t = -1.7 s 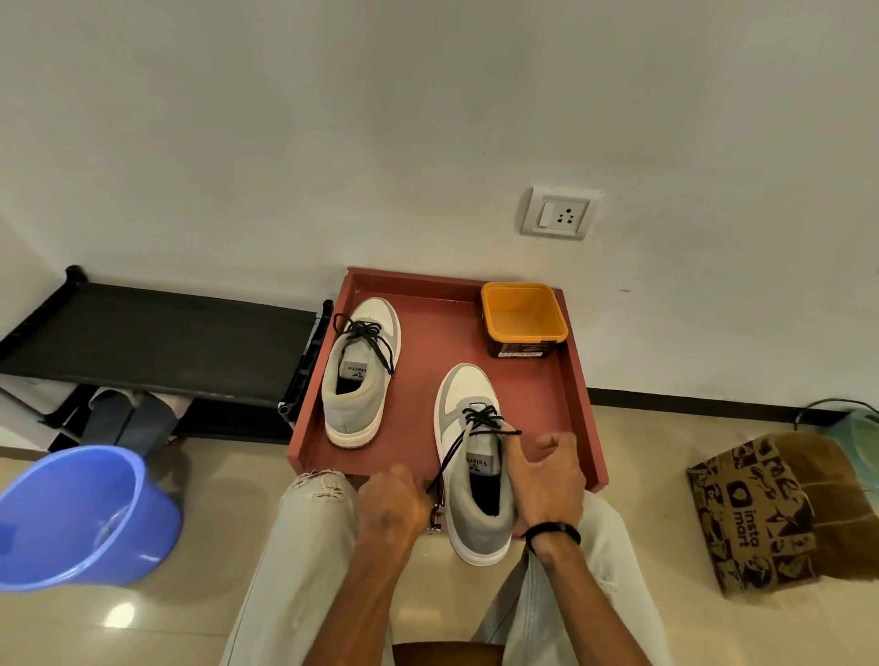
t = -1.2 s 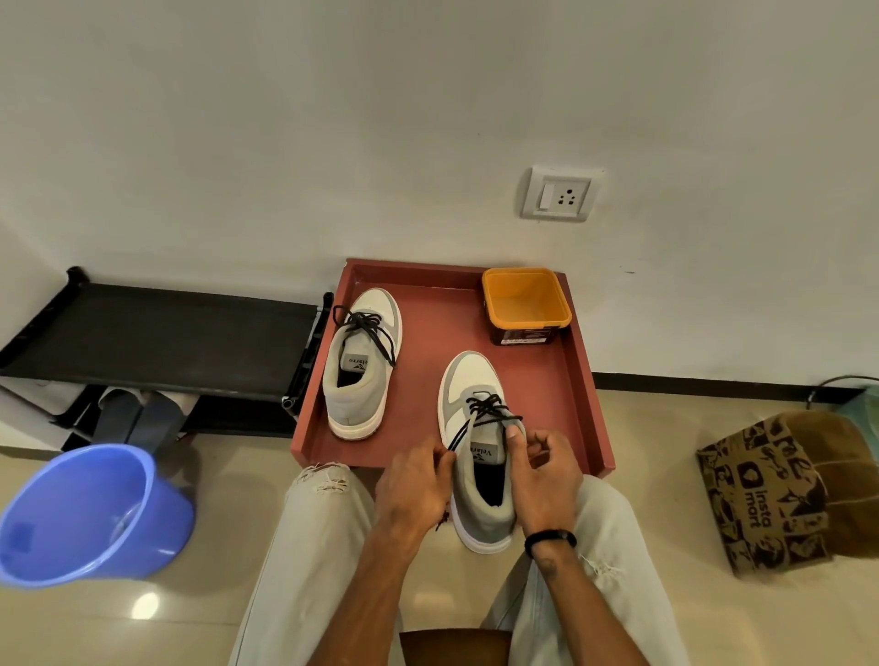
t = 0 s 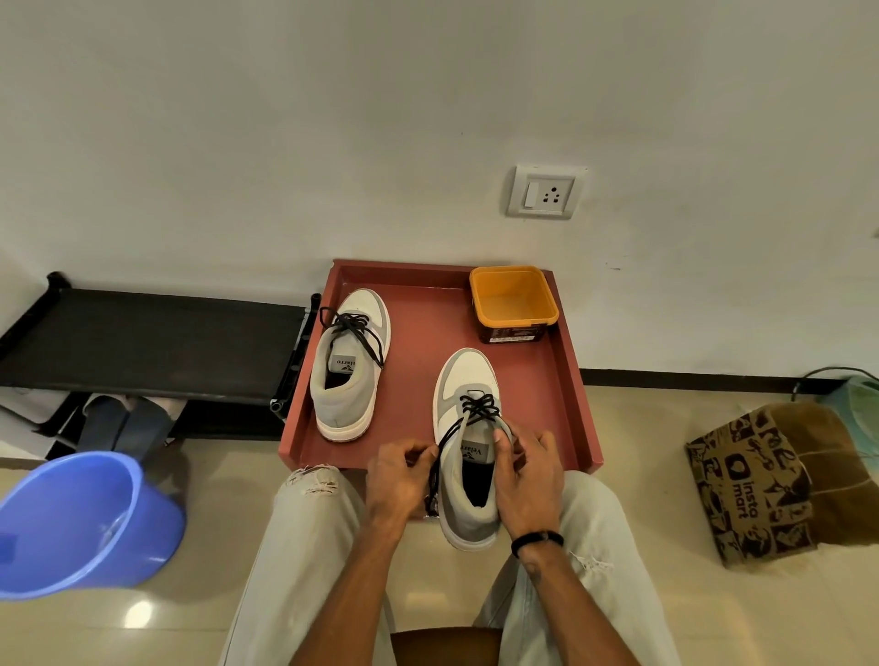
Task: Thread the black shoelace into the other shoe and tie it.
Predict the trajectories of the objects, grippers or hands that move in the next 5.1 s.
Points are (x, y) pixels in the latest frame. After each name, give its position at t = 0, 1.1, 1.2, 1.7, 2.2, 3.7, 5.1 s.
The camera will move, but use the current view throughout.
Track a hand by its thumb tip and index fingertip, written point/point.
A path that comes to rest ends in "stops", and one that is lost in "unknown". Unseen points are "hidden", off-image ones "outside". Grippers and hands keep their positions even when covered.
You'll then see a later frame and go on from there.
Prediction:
left hand: (432, 449)/(433, 448) (421, 409)/(419, 400) (411, 415)/(410, 409) (450, 415)/(452, 405) (478, 436)/(477, 421) (496, 418)/(494, 415) (481, 432)/(483, 418)
right hand: (501, 432)/(503, 418) (485, 445)/(486, 425) (516, 424)/(517, 405) (507, 430)/(505, 418) (498, 438)/(499, 429) (516, 419)/(505, 419) (526, 426)/(533, 440)

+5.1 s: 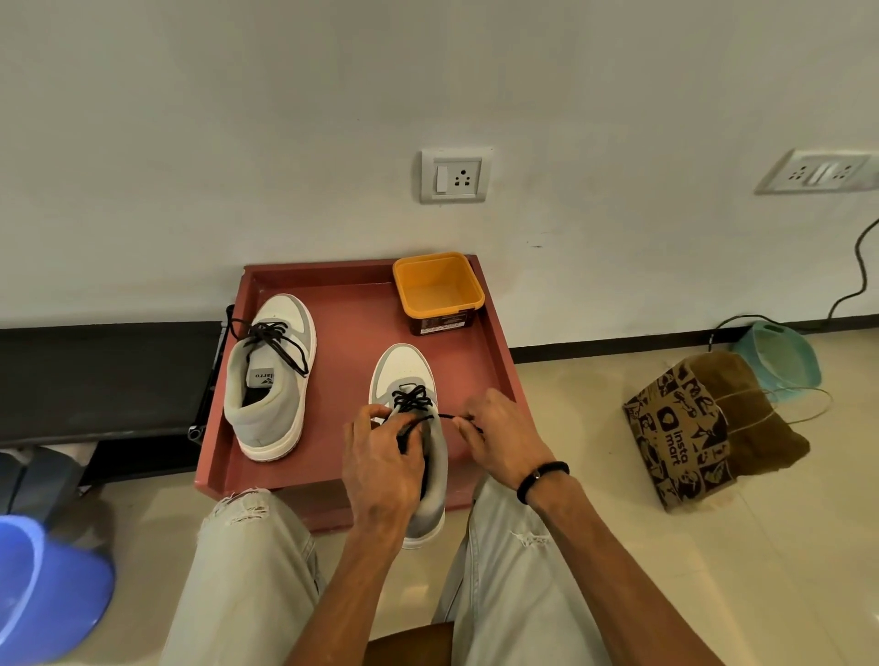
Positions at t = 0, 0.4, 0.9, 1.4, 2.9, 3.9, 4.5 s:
black shoelace: (416, 406) (421, 409) (406, 409) (400, 411) (398, 376) (398, 389) (399, 406)
left hand: (413, 428)/(415, 413) (389, 452)/(405, 415) (368, 418)/(382, 427) (349, 428)/(347, 430) (366, 240)/(402, 272) (304, 347)/(321, 337) (357, 441)/(370, 418)
right hand: (457, 415)/(466, 427) (523, 363)/(511, 368) (447, 424)/(450, 434) (479, 404)/(475, 423) (391, 288)/(392, 288) (459, 350)/(462, 344) (459, 412)/(462, 386)

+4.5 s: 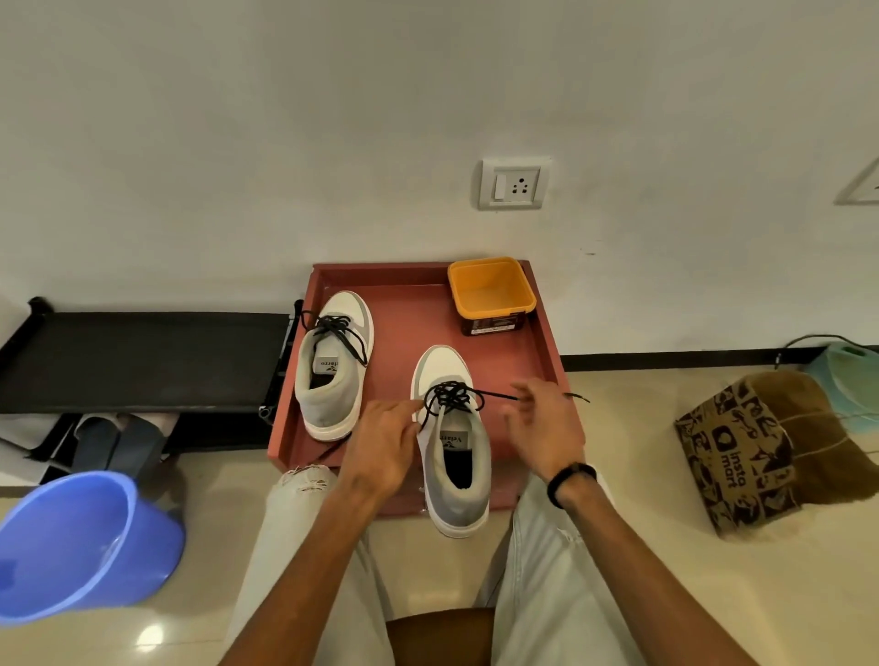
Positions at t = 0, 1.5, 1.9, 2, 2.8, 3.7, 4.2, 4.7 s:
left hand: (412, 427)/(425, 408) (419, 420)/(430, 416) (443, 367)/(448, 369) (444, 369)/(448, 372) (465, 381)/(462, 378) (452, 382)/(459, 378) (449, 384)/(460, 384) (436, 374)/(442, 386)
right hand: (508, 408)/(512, 383) (508, 416)/(497, 410) (489, 357)/(488, 357) (482, 361)/(483, 360) (469, 386)/(450, 373) (461, 394)/(454, 390) (466, 388)/(473, 388) (472, 388)/(475, 385)

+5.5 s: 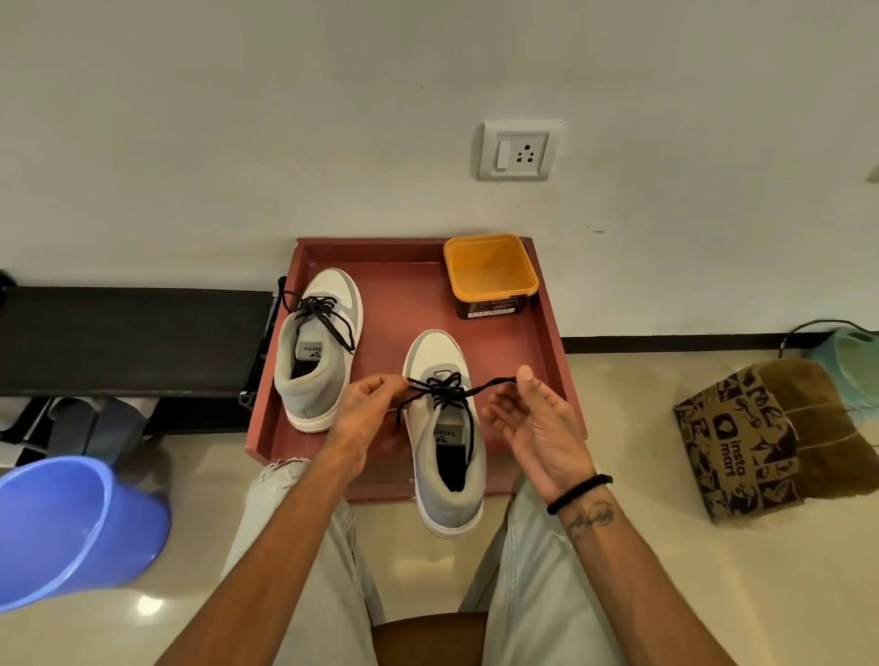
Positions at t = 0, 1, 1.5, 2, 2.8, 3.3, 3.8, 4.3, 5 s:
left hand: (407, 382)/(413, 388) (401, 387)/(409, 386) (399, 385)/(406, 387) (395, 387)/(397, 387) (397, 386)/(399, 392) (393, 366)/(396, 369) (421, 370)/(398, 354) (417, 430)/(385, 384) (432, 423)/(395, 395)
right hand: (518, 373)/(506, 385) (514, 394)/(515, 396) (525, 402)/(508, 386) (510, 408)/(510, 389) (514, 381)/(507, 399) (492, 343)/(490, 365) (479, 380)/(503, 357) (456, 410)/(483, 371) (451, 452)/(448, 442)

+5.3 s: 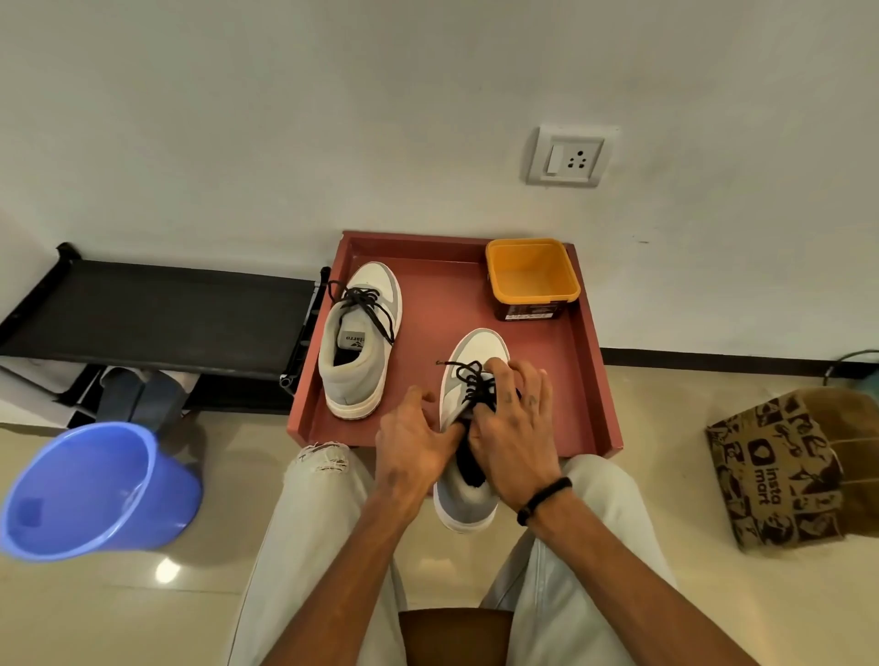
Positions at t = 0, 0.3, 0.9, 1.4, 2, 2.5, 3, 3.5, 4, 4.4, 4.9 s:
white and grey sneaker: (468, 428) (476, 430) (479, 418) (479, 414) stops
black shoelace: (474, 382) (473, 385) (507, 391) (490, 371) (490, 371) (490, 371) (492, 365) (486, 364) (492, 357) (490, 365) (498, 371)
left hand: (465, 419)/(438, 400) (467, 436)/(466, 394) (495, 399)/(486, 376) (490, 382)/(471, 376) (438, 414)/(443, 390) (470, 409)/(458, 366) (469, 391)/(478, 351) (464, 387)/(476, 349) (491, 383)/(463, 395) (496, 427)/(490, 407) (477, 417)/(477, 393)
right hand: (480, 430)/(487, 431) (488, 402)/(495, 411) (502, 419)/(535, 386) (507, 402)/(515, 404) (510, 416)/(514, 399) (501, 403)/(501, 385) (479, 393)/(479, 362) (487, 385)/(488, 363) (501, 378)/(499, 376) (529, 393)/(527, 380) (485, 426)/(513, 391)

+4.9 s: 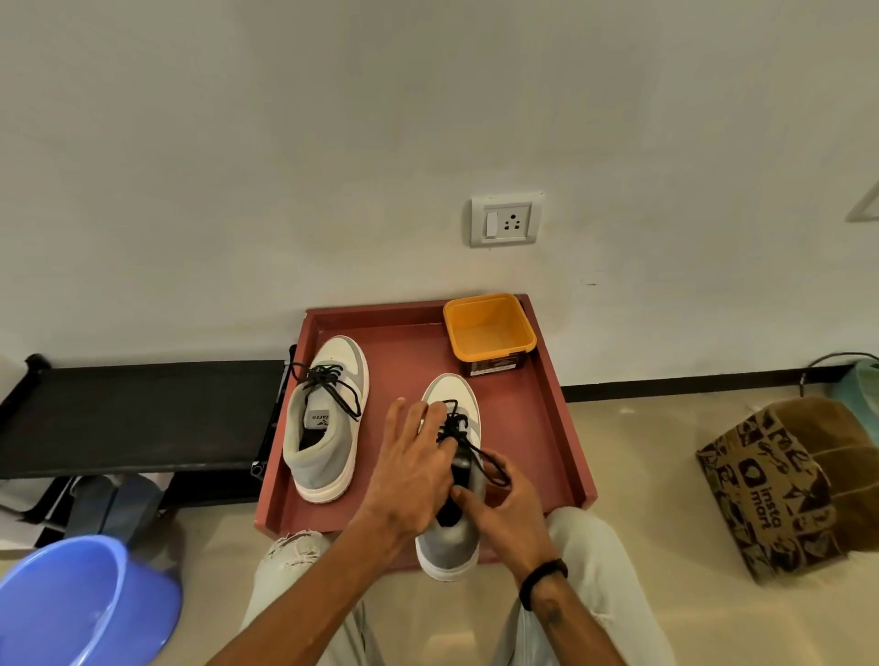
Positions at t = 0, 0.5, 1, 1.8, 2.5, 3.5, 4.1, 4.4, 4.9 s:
white and grey sneaker: (450, 477) (449, 498) (449, 488) (405, 457) (402, 463) (409, 457) stops
white and grey sneaker: (325, 419) (325, 419) (325, 419) (322, 407) (334, 369) (507, 468) (496, 469) (502, 477) (504, 478)
black shoelace: (460, 434) (460, 443) (409, 413) stops
left hand: (444, 485)/(441, 459) (452, 446)/(445, 447) (443, 489)/(438, 448) (349, 449)/(324, 426) (338, 424)/(328, 402) (496, 479)/(480, 446) (464, 473)/(471, 452) (513, 495)/(500, 459) (504, 479)/(510, 443)
right hand: (452, 494)/(476, 453) (457, 481)/(452, 450) (459, 462)/(457, 446) (403, 465)/(429, 398) (432, 417)/(447, 389) (535, 478)/(535, 456) (531, 470)/(524, 447) (523, 457)/(537, 455) (560, 457)/(574, 417)

